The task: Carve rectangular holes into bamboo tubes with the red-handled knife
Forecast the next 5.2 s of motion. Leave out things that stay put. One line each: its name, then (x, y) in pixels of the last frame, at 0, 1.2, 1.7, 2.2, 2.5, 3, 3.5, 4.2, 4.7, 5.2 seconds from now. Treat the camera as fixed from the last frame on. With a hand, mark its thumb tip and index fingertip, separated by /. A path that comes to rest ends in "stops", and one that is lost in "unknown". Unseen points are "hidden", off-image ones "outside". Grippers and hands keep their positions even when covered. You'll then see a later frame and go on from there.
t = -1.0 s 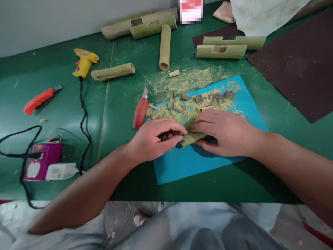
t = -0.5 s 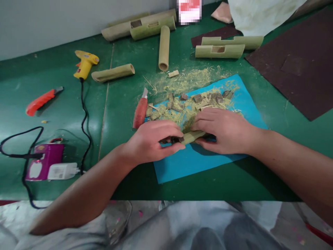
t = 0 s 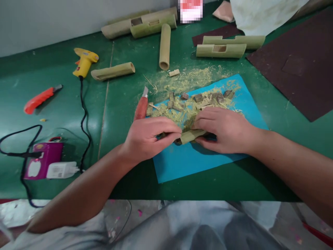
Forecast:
left hand: (179, 131)/(182, 134) (181, 134)/(181, 136) (180, 131)/(180, 132) (181, 137)/(182, 140) (180, 132)/(184, 137) (179, 135)/(183, 140) (177, 136)/(183, 139) (178, 137)/(183, 140) stops

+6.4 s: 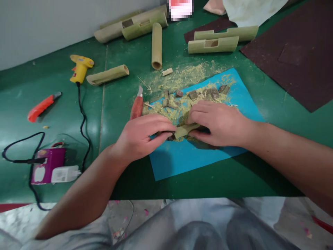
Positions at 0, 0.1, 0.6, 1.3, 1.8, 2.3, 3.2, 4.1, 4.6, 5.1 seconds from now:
left hand: (170, 131)/(177, 133) (170, 130)/(176, 133) (170, 130)/(175, 133) (171, 130)/(173, 132) (169, 135)/(174, 135) (171, 138)/(175, 138) (170, 136)/(176, 139) (173, 134)/(178, 138) (175, 131)/(177, 135) (173, 128)/(176, 127)

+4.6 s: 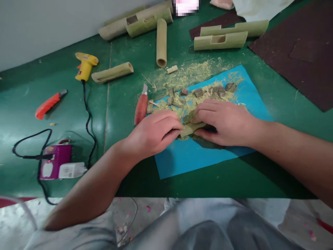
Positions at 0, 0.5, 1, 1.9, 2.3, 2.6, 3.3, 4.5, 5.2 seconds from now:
bamboo tube with rectangular hole: (194, 128) (193, 128) (193, 128) (193, 129) (193, 129) (193, 128) (193, 128) (194, 131) (193, 136)
left hand: (180, 130)/(182, 134) (177, 127)/(180, 125) (179, 129)/(180, 131) (175, 130)/(182, 134) (176, 133)/(182, 135) (179, 134)/(182, 138) (177, 137)/(183, 138) (173, 126)/(177, 130) (173, 130)/(179, 133)
right hand: (195, 129)/(198, 130) (195, 128)/(197, 130) (196, 128)/(197, 130) (196, 128)/(197, 129) (195, 130)/(199, 130) (196, 128)/(198, 130) (195, 129)/(198, 131) (194, 131)/(199, 132) (194, 138)/(194, 135)

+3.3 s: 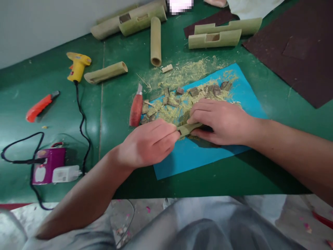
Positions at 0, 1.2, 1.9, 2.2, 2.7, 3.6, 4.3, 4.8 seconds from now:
bamboo tube with rectangular hole: (190, 128) (191, 131) (190, 136) (190, 136) (193, 131) stops
small dark sandpaper piece: (179, 132) (175, 125) (175, 128) (177, 130) (182, 132) (187, 140) (181, 130) (179, 129)
left hand: (174, 137)/(180, 138) (170, 126)/(174, 130) (170, 130)/(175, 133) (172, 133)/(176, 135) (176, 134)/(181, 137) (184, 146)/(186, 146) (181, 142)/(183, 141) (178, 139)/(181, 137)
right hand: (192, 128)/(195, 130) (191, 130)/(196, 132) (191, 137)/(191, 135) (189, 141)/(191, 135) (192, 133)/(196, 132) stops

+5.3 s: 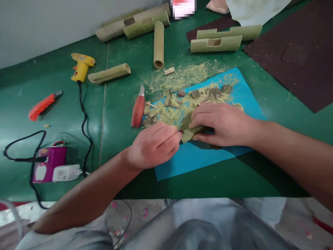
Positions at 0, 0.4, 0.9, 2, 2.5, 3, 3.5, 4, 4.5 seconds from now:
bamboo tube with rectangular hole: (193, 131) (193, 131) (194, 131) (193, 131) (193, 133) (197, 129) (210, 125) stops
small dark sandpaper piece: (182, 132) (185, 138) (182, 133) (183, 134) (183, 135) (178, 129) (177, 138) hidden hidden
left hand: (180, 141)/(183, 139) (182, 145)/(185, 143) (182, 143)/(184, 142) (180, 140)/(184, 140) (180, 141)/(183, 141) (175, 130)/(185, 127) (182, 137)/(187, 135) (182, 138)/(188, 137) (168, 125)/(174, 129)
right hand: (192, 137)/(196, 134) (192, 136)/(196, 134) (192, 136)/(196, 134) (192, 135)/(195, 132) (192, 137)/(194, 134) (192, 128)/(197, 122) (210, 97)/(214, 98) (221, 120)/(217, 104) (225, 119)/(222, 116)

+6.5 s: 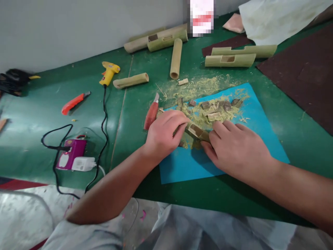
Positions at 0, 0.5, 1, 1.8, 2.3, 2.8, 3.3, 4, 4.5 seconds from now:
small dark sandpaper piece: (181, 127) (180, 128) (173, 119) hidden hidden (186, 134) hidden hidden (188, 132)
left hand: (185, 122)/(189, 123) (185, 123)/(190, 125) (177, 118)/(180, 118) (183, 126)/(188, 128) (181, 124)/(185, 123) (187, 130)/(190, 133) (183, 130)/(188, 134) (186, 130)/(190, 134) (187, 136)/(188, 134)
right hand: (206, 139)/(212, 144) (204, 136)/(210, 140) (205, 135)/(208, 136) (200, 135)/(202, 136) (201, 137)/(204, 139) (205, 136)/(201, 135) (197, 134)/(199, 138) stops

